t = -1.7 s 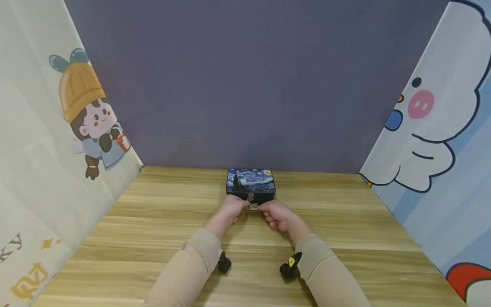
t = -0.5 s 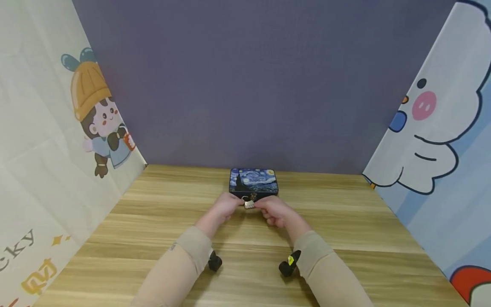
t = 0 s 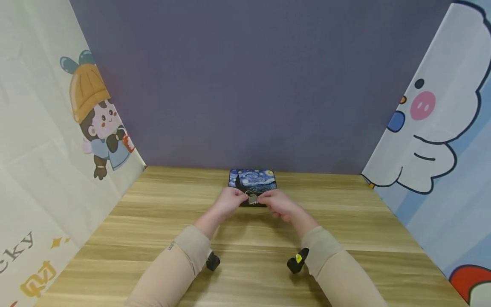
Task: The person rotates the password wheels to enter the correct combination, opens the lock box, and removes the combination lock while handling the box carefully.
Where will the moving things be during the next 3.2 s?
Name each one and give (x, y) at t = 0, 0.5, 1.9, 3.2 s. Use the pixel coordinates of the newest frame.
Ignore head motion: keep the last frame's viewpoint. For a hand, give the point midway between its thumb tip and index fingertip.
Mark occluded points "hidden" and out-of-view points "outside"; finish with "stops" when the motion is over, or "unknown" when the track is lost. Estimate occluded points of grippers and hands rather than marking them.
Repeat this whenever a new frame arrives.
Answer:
small metal combination padlock: (252, 199) (262, 203) (273, 233) hidden
left hand: (249, 200) (258, 206) (267, 234) unknown
right hand: (259, 201) (269, 205) (280, 237) unknown

